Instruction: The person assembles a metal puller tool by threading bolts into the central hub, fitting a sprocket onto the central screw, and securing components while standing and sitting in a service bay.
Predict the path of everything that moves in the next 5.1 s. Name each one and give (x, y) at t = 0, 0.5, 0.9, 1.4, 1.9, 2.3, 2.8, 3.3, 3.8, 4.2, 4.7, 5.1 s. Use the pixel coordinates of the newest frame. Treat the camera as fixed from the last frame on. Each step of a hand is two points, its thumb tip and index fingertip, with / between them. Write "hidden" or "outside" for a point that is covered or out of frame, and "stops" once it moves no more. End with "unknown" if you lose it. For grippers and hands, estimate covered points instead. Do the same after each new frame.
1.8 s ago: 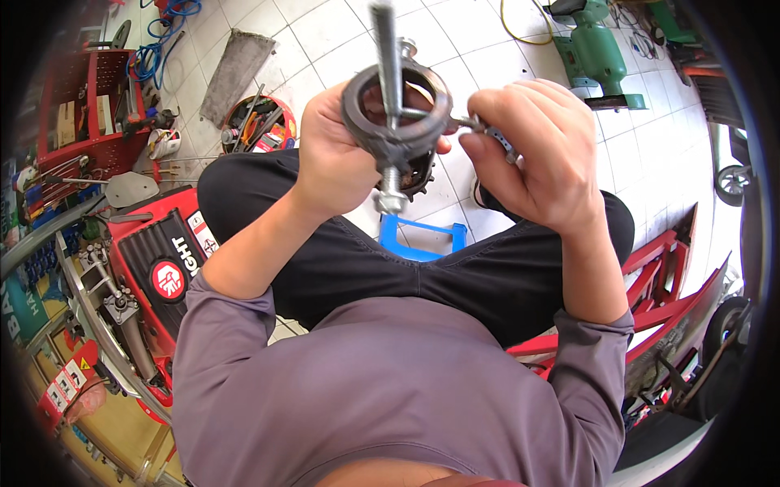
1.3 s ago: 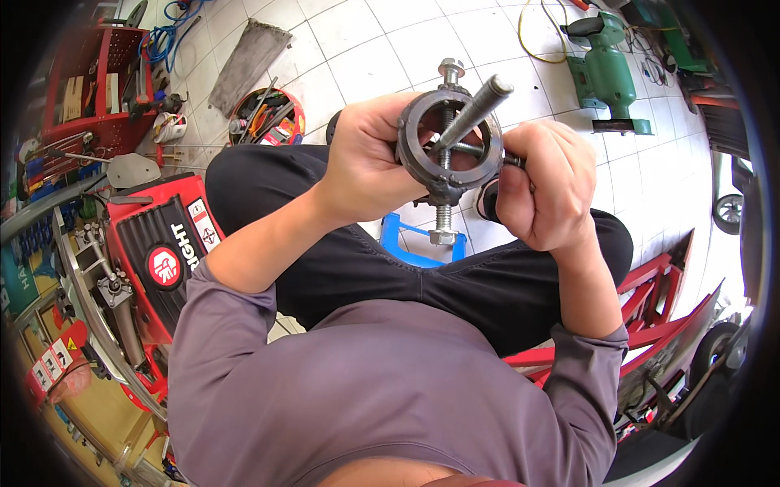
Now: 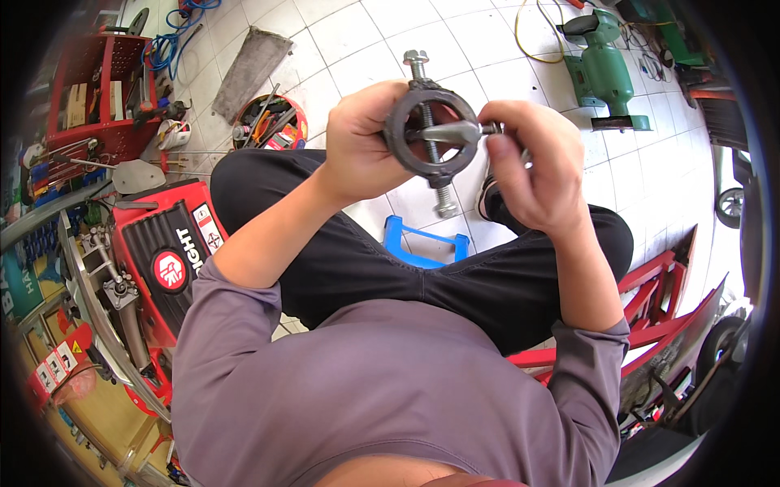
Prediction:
metal puller tool with sprocket: (431, 131) (456, 120) (478, 154) (449, 149) (401, 95) (429, 104) (444, 109) (451, 100) (452, 101) (447, 98) (455, 104) (455, 85)
silver hex bolt: (524, 156) (541, 147) (524, 127) (505, 107) (489, 92) (478, 100) (480, 91) (502, 127) (498, 127) (498, 127) (502, 119) (505, 114)
left hand: (445, 149)/(437, 108) (452, 131)/(448, 107) (477, 188)/(491, 116) (458, 159)/(447, 115) (425, 83)/(425, 88) (436, 103)/(446, 92) (466, 124)/(455, 112) (472, 147)/(448, 96) (467, 153)/(438, 99) (464, 151)/(431, 99) (446, 132)/(432, 76) (467, 132)/(439, 68)
right hand: (482, 143)/(488, 109) (484, 133)/(504, 128) (486, 178)/(504, 181) (460, 180)/(510, 146) (492, 102)/(489, 88) (481, 104)/(491, 96) (483, 99)/(486, 87) (468, 127)/(496, 116) (480, 139)/(499, 105) (486, 136)/(498, 116) (477, 136)/(492, 117) (468, 135)/(492, 80)

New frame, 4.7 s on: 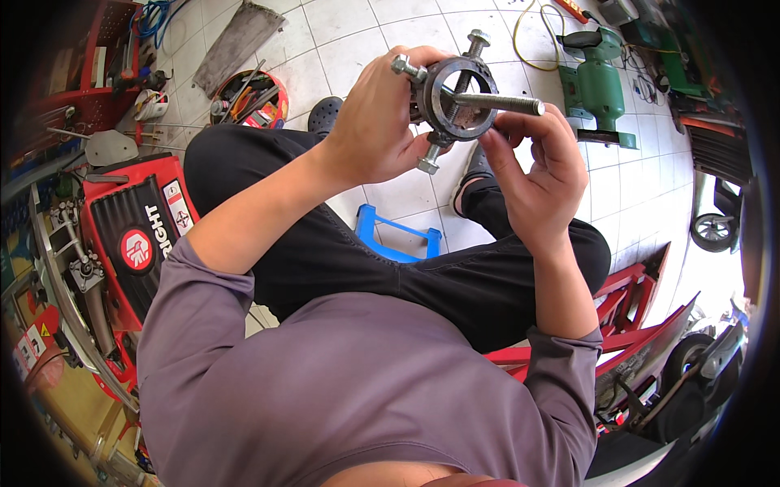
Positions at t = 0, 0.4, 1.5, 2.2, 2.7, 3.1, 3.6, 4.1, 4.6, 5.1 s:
metal puller tool with sprocket: (457, 100) (462, 81) (555, 72) (525, 64) (505, 46) (488, 59) (557, 69) (554, 63) (501, 59) (480, 63)
silver hex bolt: (507, 123) (511, 118) hidden (559, 86) (545, 80) (519, 108) (566, 135) (568, 126) (521, 108) (502, 110)
left hand: (442, 127)/(439, 68) (466, 130)/(447, 62) (421, 85)/(415, 81) (442, 94)/(437, 89) (440, 67)/(444, 49) (458, 105)/(462, 74) (514, 105)/(519, 68) (531, 96)/(534, 69) (488, 85)/(491, 66) (465, 92)/(474, 79)
right hand: (478, 136)/(498, 120) (469, 133)/(503, 82) (564, 82)/(566, 73) (530, 81)/(539, 65) (506, 69)/(514, 53) (477, 96)/(500, 67) (530, 104)/(568, 82) (535, 100)/(566, 75) (491, 89)/(514, 71) (475, 92)/(491, 76)

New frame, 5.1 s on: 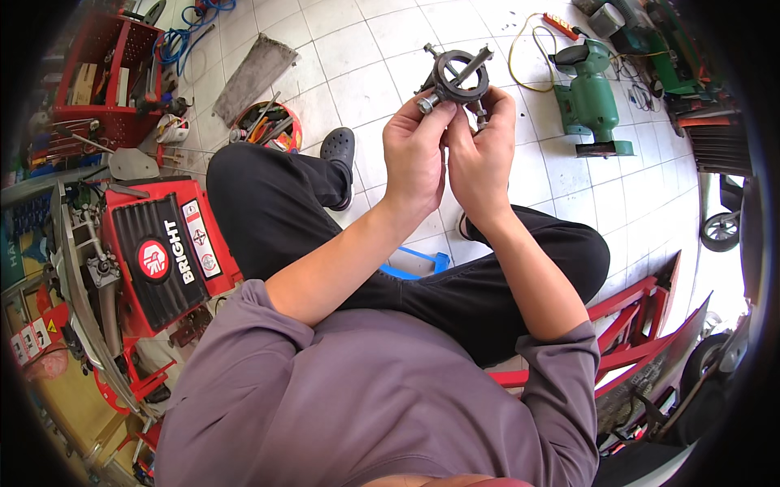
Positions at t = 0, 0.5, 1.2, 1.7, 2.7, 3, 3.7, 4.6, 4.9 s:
metal puller tool with sprocket: (458, 79) (453, 79) (448, 79) (448, 78) (397, 163) (395, 168) (364, 185) (269, 166) (344, 166)
silver hex bolt: (481, 118) (477, 116) (475, 120) (475, 117) (427, 161) (424, 171) (391, 182) (293, 152) (371, 157)
left hand: (447, 106)/(454, 94) (440, 104)/(447, 99) (441, 103)/(446, 94) (439, 102)/(442, 89) (377, 158)/(383, 137) (374, 162)/(381, 149) (346, 188)/(350, 181) (247, 179)/(245, 169) (321, 167)/(324, 158)
right hand: (456, 105)/(471, 91) (453, 105)/(468, 93) (451, 108)/(467, 92) (450, 107)/(467, 93) (414, 166)/(420, 138) (408, 176)/(415, 149) (382, 189)/(387, 166) (288, 159)/(281, 135) (365, 164)/(362, 141)

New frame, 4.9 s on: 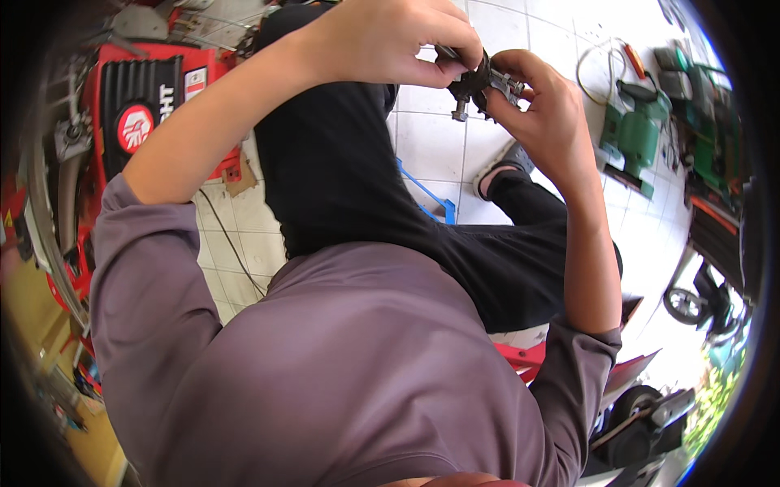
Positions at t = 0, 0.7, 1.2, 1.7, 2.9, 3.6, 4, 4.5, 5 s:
metal puller tool with sprocket: (478, 80) (483, 110) (467, 111) (469, 120) (472, 123) stops
silver hex bolt: (517, 89) hidden hidden (474, 127) (473, 127) (482, 122) (488, 119) hidden hidden
left hand: (459, 68)/(472, 61) (481, 103)/(482, 99) (470, 106)/(481, 97) (472, 112)/(475, 108) (473, 119)/(480, 114) stops
right hand: (497, 91)/(500, 66) (480, 110)/(487, 104) (464, 116)/(471, 111) (473, 127)/(473, 127) (475, 126)/(473, 127) (505, 105)/(514, 97) (492, 125)/(492, 118) (482, 123)/(475, 125) (480, 122)/(473, 125)

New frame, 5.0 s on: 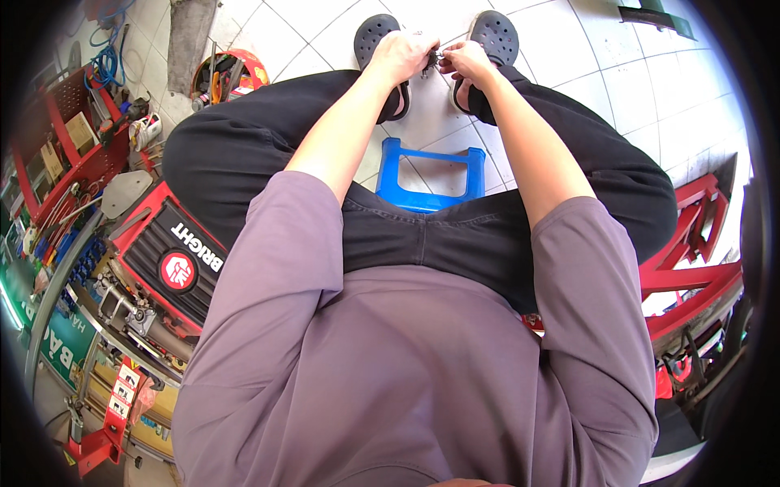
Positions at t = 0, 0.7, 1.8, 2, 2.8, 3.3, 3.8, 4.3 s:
metal puller tool with sprocket: (431, 60) (426, 59) (418, 55) (418, 54) (414, 56) (416, 56) (414, 51) (418, 41)
silver hex bolt: hidden hidden hidden hidden hidden hidden (439, 51) (449, 35)
left hand: (425, 54)/(432, 46) (419, 55)/(429, 45) (408, 52)/(414, 42) (408, 51)/(413, 42) (407, 55)/(413, 46) (411, 53)/(418, 44) (398, 51)/(404, 37) (425, 50)/(407, 20)
right hand: (441, 51)/(439, 57) (435, 50)/(434, 60) (426, 60)/(434, 54) (423, 57)/(430, 50) (425, 58)/(430, 56) (424, 60)/(431, 58) (437, 54)/(448, 49) (450, 33)/(459, 36)

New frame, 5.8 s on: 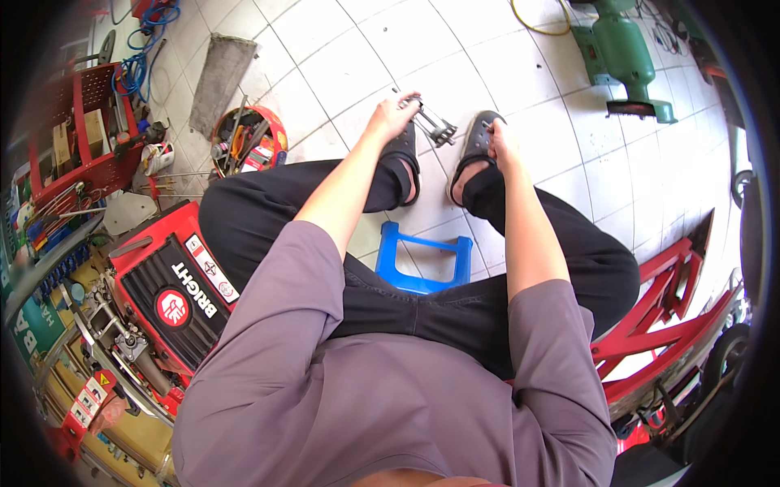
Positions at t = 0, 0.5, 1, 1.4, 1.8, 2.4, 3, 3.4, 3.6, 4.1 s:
metal puller tool with sprocket: (430, 123) (430, 136) (434, 134) (445, 127) (445, 127) (441, 131) (443, 172) (361, 228) (413, 176) (421, 129)
silver hex bolt: (486, 124) (473, 118) (471, 122) (475, 125) hidden hidden hidden hidden (496, 94) (491, 96)
left hand: (417, 105)/(420, 98) (435, 134)/(436, 114) (443, 126)/(443, 111) (390, 58)/(385, 51) (386, 41)/(374, 44) (384, 102)/(393, 101) (319, 76)/(319, 60) (366, 55)/(366, 32) (389, 59)/(410, 42) (424, 75)/(448, 65)
right hand: (492, 122)/(487, 131) (480, 118)/(477, 122) (476, 123)/(472, 125) (483, 127)/(478, 129) (472, 123)/(466, 123) (453, 115)/(451, 115) (535, 88)/(537, 77) (485, 138)/(469, 129) (493, 129)/(472, 112) (486, 131)/(471, 110)

